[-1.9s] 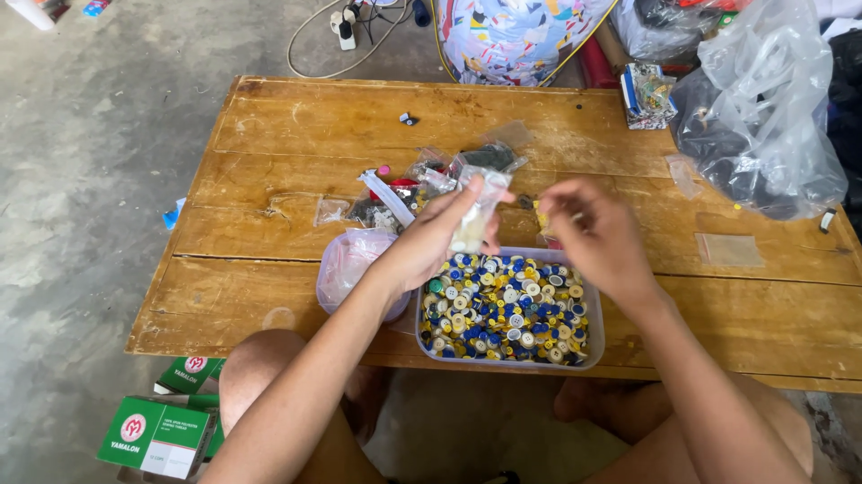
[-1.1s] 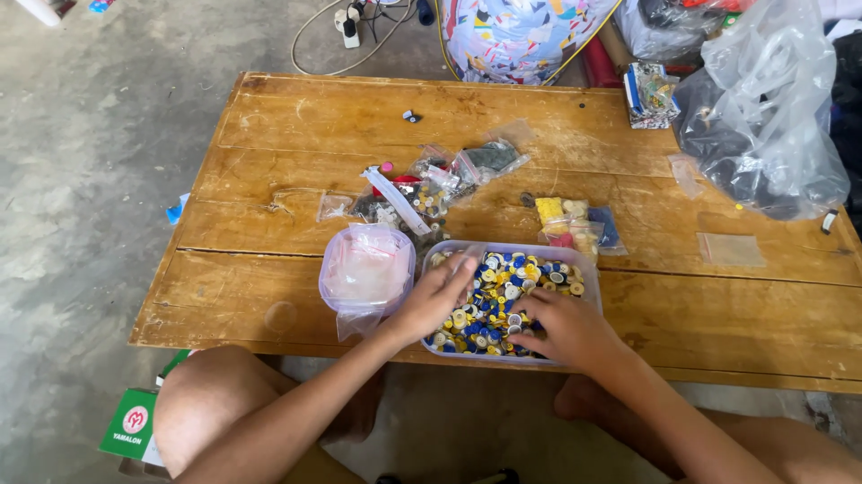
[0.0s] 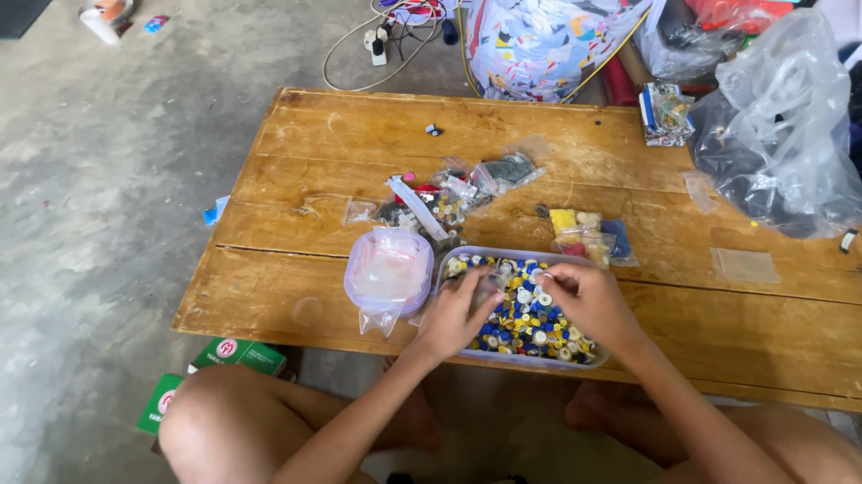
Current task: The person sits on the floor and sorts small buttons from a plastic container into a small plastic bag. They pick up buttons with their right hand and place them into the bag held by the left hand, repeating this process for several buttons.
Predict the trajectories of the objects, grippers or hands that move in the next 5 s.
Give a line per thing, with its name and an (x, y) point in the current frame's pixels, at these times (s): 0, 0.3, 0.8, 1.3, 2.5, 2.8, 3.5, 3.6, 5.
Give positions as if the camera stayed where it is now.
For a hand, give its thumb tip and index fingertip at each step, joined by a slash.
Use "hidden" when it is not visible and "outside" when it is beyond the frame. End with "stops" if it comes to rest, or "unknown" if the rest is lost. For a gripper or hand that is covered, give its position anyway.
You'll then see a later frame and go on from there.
small clear zip bag of cream buttons: (486, 286) (495, 279) (490, 288) (489, 287) (486, 291) (497, 307) (485, 303) (483, 295) (480, 297)
left hand: (507, 301)/(498, 273) (509, 296)/(498, 273) (501, 303)/(491, 280) (505, 300)/(490, 279) (499, 296)/(492, 293) (500, 308)/(498, 318) (493, 308)/(491, 296) (485, 300)/(495, 286) (501, 312)/(479, 270)
right hand: (538, 284)/(535, 282) (532, 289)/(537, 268) (533, 309)/(535, 302) (531, 308)/(533, 305) (505, 334)/(509, 309) (500, 340)/(507, 319) (493, 336)/(499, 319) (489, 344)/(500, 316) (521, 316)/(514, 304)

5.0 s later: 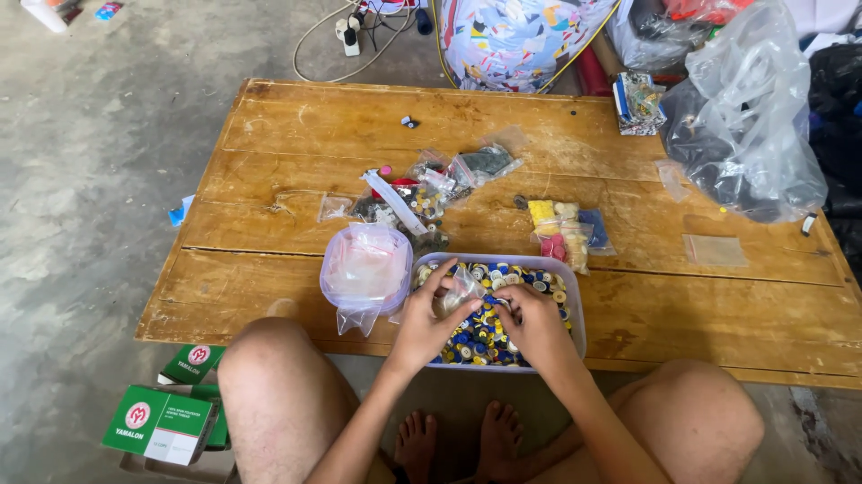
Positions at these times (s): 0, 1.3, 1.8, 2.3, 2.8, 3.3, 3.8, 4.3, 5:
left hand: (479, 305)/(457, 262) (480, 304)/(471, 284) (480, 296)/(468, 278) (488, 288)/(483, 281) (458, 257)/(466, 261) (470, 287)/(466, 259) (466, 286)/(471, 269) (448, 284)/(462, 267) (456, 284)/(461, 266)
right hand: (501, 307)/(494, 296) (493, 325)/(497, 322) (499, 317)/(499, 314) (494, 319)/(496, 289) (495, 317)/(492, 306) (486, 300)/(484, 276) (491, 311)/(488, 303) (480, 314)/(472, 291) (499, 295)/(497, 289)

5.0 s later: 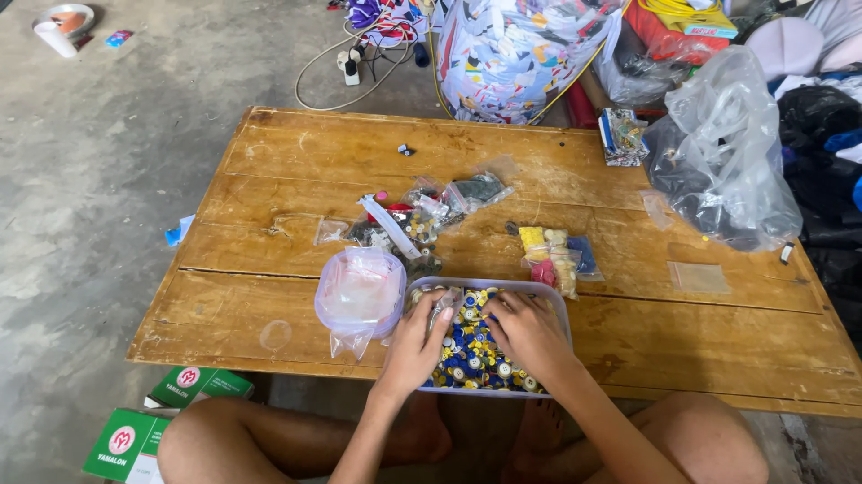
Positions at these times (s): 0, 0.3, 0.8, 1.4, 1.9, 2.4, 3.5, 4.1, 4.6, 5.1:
small clear zip bag of cream buttons: (446, 307) (444, 309) (457, 310) (429, 313) (420, 318) (412, 303) (443, 301) (449, 319) (445, 310) (434, 313)
left hand: (447, 309)/(452, 292) (449, 313)/(453, 295) (456, 314)/(468, 300) (418, 293)/(437, 286) (422, 305)/(430, 283) (391, 282)/(420, 279) (436, 301)/(449, 285) (471, 333)/(462, 303) (444, 313)/(456, 298) (421, 301)/(447, 297)
right hand: (490, 321)/(488, 314) (473, 347)/(468, 329) (487, 322)/(488, 319) (473, 351)/(468, 330) (494, 312)/(492, 305) (472, 337)/(469, 331) (473, 320)/(471, 322) (480, 310)/(476, 311) (488, 307)/(471, 291) (477, 346)/(473, 325)

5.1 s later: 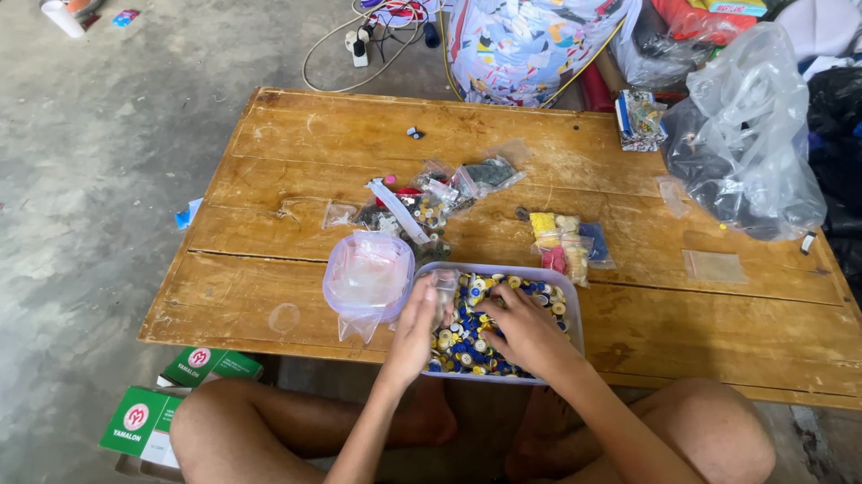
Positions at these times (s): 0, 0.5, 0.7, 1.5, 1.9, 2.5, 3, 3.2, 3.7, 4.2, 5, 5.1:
small clear zip bag of cream buttons: (443, 298) (442, 309) (435, 297) (443, 291) (450, 295) (457, 296) (453, 289) (451, 257) (419, 258) (408, 260) stops
left hand: (430, 287)/(457, 283) (453, 309)/(459, 289) (436, 290)/(442, 271) (452, 296)/(455, 262) (466, 299)/(468, 274) (469, 297)/(472, 280) (481, 297)/(468, 270) (451, 238)/(467, 249) (401, 225)/(440, 232) (387, 224)/(429, 230) (391, 219)/(440, 245) (392, 220)/(440, 246)
right hand: (485, 332)/(482, 312) (489, 314)/(483, 314) (497, 304)/(497, 298) (476, 324)/(475, 307) (468, 337)/(465, 322) (467, 316)/(467, 315) (463, 335)/(468, 311) (484, 312)/(476, 305) (433, 339)/(419, 315) (441, 309)/(428, 292) (434, 301)/(430, 297) (429, 296)/(429, 292)

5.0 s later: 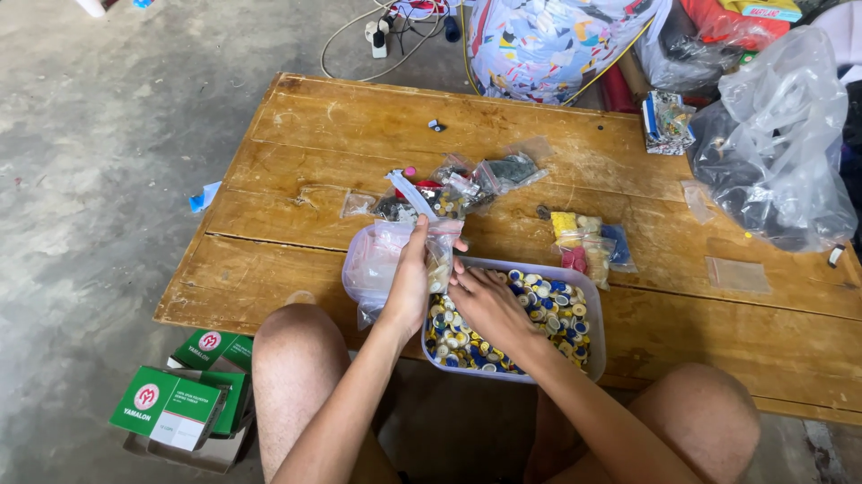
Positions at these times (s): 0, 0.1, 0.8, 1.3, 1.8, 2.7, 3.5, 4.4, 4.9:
small clear zip bag of cream buttons: (439, 257) (440, 256) (442, 260) (460, 255) (482, 273) (480, 274) (482, 272) (477, 250) (484, 242)
left hand: (423, 212)/(470, 240) (423, 213)/(469, 242) (426, 220)/(467, 249) (468, 239)/(480, 238) (506, 282)/(501, 241) (510, 277)/(515, 256) (505, 275)/(507, 256) (494, 254)/(497, 245) (496, 267)/(495, 263)
right hand: (456, 298)/(452, 293) (451, 293)/(451, 288) (451, 298)/(450, 291) (514, 259)/(502, 251) (511, 267)/(504, 253) (510, 271)/(506, 254) (520, 271)/(500, 253) (487, 286)/(480, 266) (499, 278)/(501, 248)

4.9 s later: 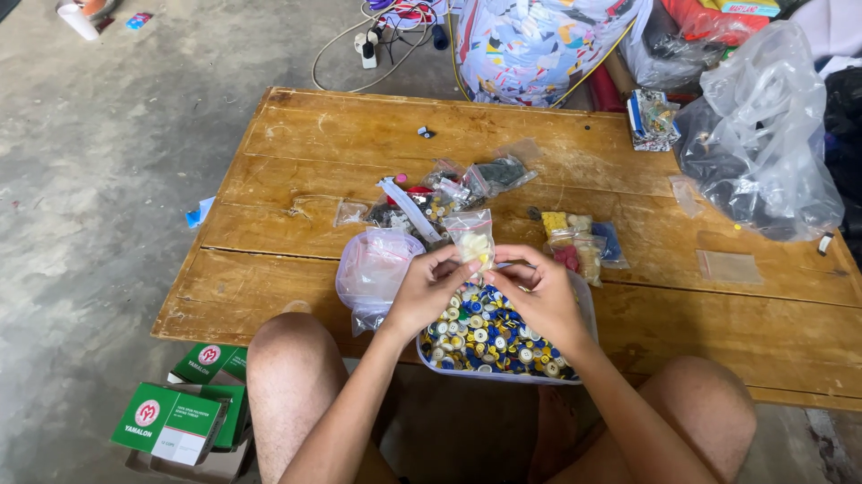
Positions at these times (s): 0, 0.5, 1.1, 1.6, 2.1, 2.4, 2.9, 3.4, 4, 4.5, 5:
small clear zip bag of cream buttons: (471, 243) (471, 245) (480, 266) (479, 259) (480, 255) (486, 251) (483, 250) (485, 255) (464, 260) (460, 255) (468, 257)
left hand: (484, 267)/(483, 263) (482, 271)/(484, 253) (483, 283)/(485, 265) (475, 266)/(467, 251) (471, 269)/(461, 243) (481, 268)/(472, 245) (469, 262)/(464, 239) (481, 274)/(478, 245) (464, 272)/(462, 246) stops
right hand: (488, 278)/(490, 249) (496, 266)/(501, 234) (500, 266)/(504, 251) (509, 260)/(500, 268) (479, 279)/(483, 268) (488, 270)/(494, 267) (486, 273)/(481, 260) (489, 271)/(492, 265) (478, 277)/(472, 276) (475, 267)/(460, 276) (486, 267)/(476, 267)

